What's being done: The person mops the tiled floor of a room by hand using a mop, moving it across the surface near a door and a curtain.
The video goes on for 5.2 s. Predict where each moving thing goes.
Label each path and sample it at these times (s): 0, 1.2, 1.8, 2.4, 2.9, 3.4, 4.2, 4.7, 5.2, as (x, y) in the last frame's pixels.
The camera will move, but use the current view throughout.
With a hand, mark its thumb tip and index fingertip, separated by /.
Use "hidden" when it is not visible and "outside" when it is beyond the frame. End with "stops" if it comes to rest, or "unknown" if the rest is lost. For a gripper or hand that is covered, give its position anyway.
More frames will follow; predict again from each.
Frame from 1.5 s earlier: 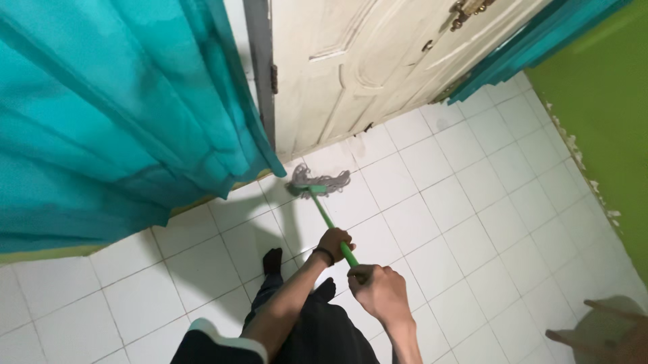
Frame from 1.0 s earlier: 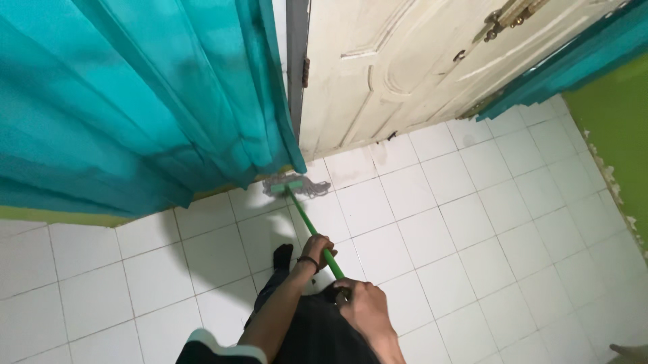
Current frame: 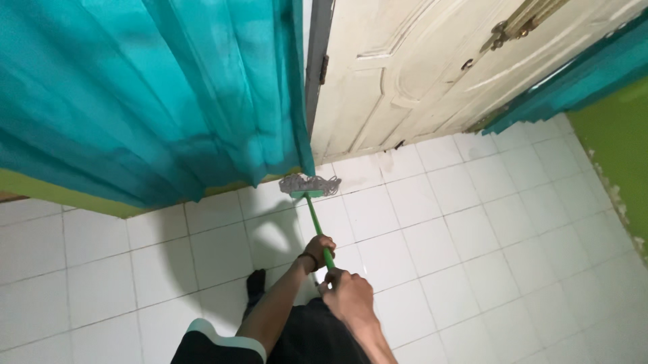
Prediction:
green-handled string mop: (316, 220) (294, 234) (319, 228) (349, 253) (357, 243) (355, 253) (357, 238) (339, 253) (338, 260)
left hand: (337, 243)/(332, 244) (311, 274)/(304, 274) (324, 274)/(317, 271) (351, 293)/(346, 290) (344, 284)/(343, 284) (349, 323)/(339, 307) (349, 287)/(345, 281) (341, 303)/(333, 291) (340, 305)/(330, 296)
right hand: (323, 286)/(327, 284) (281, 302)/(292, 301) (298, 306)/(304, 296) (339, 307)/(340, 310) (328, 320)/(344, 301) (336, 333)/(348, 319) (338, 293)/(338, 299) (336, 289)/(337, 303) (331, 295)/(331, 315)

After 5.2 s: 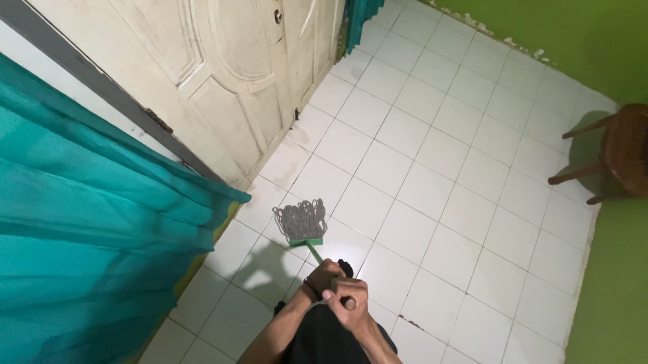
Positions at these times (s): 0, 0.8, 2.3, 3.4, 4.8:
green-handled string mop: (315, 254) (321, 219) (316, 238) (300, 249) (249, 265)
left hand: (347, 283)/(335, 283) (345, 259)/(336, 257) (345, 276)/(326, 278) (341, 282)/(326, 286) (302, 277)/(295, 272)
right hand: (326, 289)/(339, 303) (335, 269)/(345, 284) (319, 295)/(334, 307) (321, 302)/(338, 316) (271, 316)/(291, 308)

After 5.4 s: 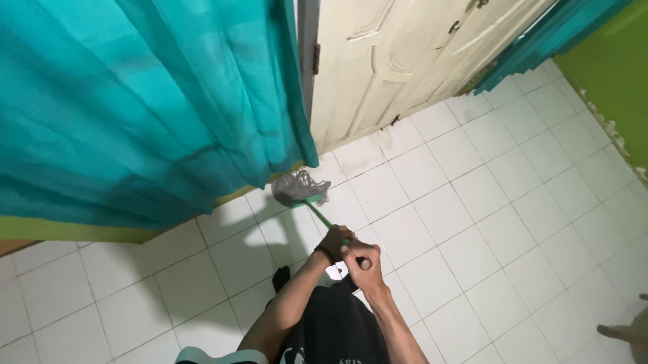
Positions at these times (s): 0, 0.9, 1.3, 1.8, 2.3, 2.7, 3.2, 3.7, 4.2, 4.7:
green-handled string mop: (320, 216) (332, 216) (303, 214) (329, 198) (336, 210) (347, 188) (379, 205) (390, 221) (332, 214) (291, 215)
left hand: (356, 244)/(350, 243) (364, 258)/(363, 249) (338, 242)/(335, 243) (352, 235)/(345, 236) (356, 248)/(345, 252) (362, 232)/(354, 232) (398, 241)/(382, 242) (409, 263)/(403, 262) (373, 239)/(370, 238) (336, 228)/(328, 234)
right hand: (345, 248)/(353, 263) (359, 269)/(373, 276) (341, 260)/(344, 264) (341, 238)/(343, 250) (345, 266)/(355, 273) (355, 251)/(360, 256) (400, 247)/(399, 255) (438, 269)/(437, 276) (399, 249)/(399, 251) (341, 246)/(343, 253)

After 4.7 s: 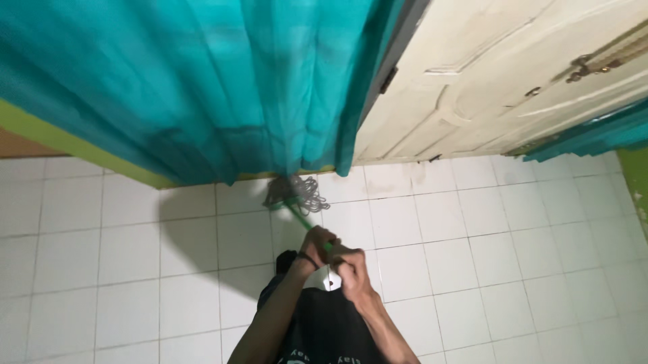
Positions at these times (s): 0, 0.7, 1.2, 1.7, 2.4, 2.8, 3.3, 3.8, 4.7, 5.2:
green-handled string mop: (301, 217) (374, 239) (384, 267) (404, 263) (400, 283) (402, 287) (416, 254) (416, 293) (402, 276) (414, 258)
left hand: (340, 245)/(330, 247) (380, 276)/(372, 272) (390, 320)/(383, 314) (402, 314)/(389, 310) (397, 340)/(382, 328) (395, 341)/(387, 334) (401, 300)/(391, 292) (416, 346)/(406, 339) (395, 325)/(386, 320) (400, 300)/(397, 299)
right hand: (338, 266)/(338, 273) (364, 278)/(366, 291) (407, 321)/(404, 336) (397, 331)/(401, 338) (407, 356)/outside (409, 357)/(406, 363) (409, 314)/(405, 326) (433, 357)/outside (406, 341)/(398, 347) (407, 318)/(408, 321)

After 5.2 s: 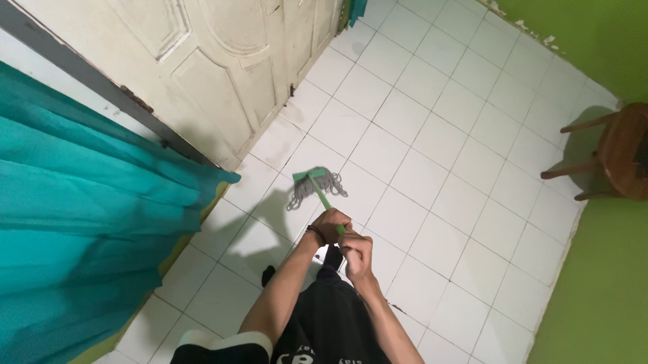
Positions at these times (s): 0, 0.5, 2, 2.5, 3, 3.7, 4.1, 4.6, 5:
green-handled string mop: (322, 197) (321, 204) (320, 197) (333, 215) (331, 201) (332, 213) (331, 194) (344, 176) (336, 204)
left hand: (348, 231)/(345, 231) (357, 238)/(346, 241) (349, 230)/(338, 233) (372, 249)/(357, 254) (354, 243)/(349, 245) (354, 254)/(342, 251) (353, 235)/(348, 235) (380, 213)/(368, 218) (373, 246)/(358, 249)
right hand: (346, 252)/(350, 251) (358, 260)/(362, 266) (346, 258)/(352, 259) (371, 272)/(374, 278) (361, 269)/(362, 272) (355, 270)/(357, 274) (362, 260)/(365, 261) (395, 257)/(393, 261) (381, 285)/(379, 291)

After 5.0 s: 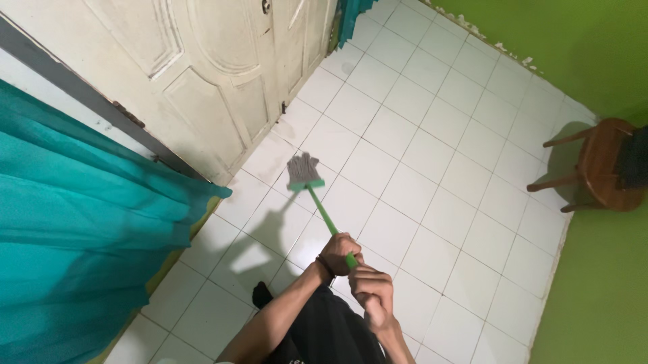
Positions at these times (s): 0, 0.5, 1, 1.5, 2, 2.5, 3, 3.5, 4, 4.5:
green-handled string mop: (324, 213) (322, 228) (323, 218) (321, 235) (311, 199) (315, 225) (312, 205) (310, 225) (309, 197) (317, 229)
left hand: (362, 256)/(347, 260) (358, 269)/(350, 269) (355, 250)/(344, 251) (350, 276)/(345, 277) (341, 239)/(332, 238) (350, 264)/(338, 265) (344, 247)/(333, 247) (331, 275)/(317, 270) (332, 249)/(322, 244) (344, 273)/(330, 273)
right hand: (366, 293)/(365, 300) (356, 301)/(360, 300) (356, 271)/(359, 277) (351, 300)/(357, 303) (339, 262)/(346, 267) (351, 285)/(354, 289) (347, 266)/(351, 273) (321, 306)/(331, 307) (328, 268)/(336, 273) (334, 298)/(344, 300)

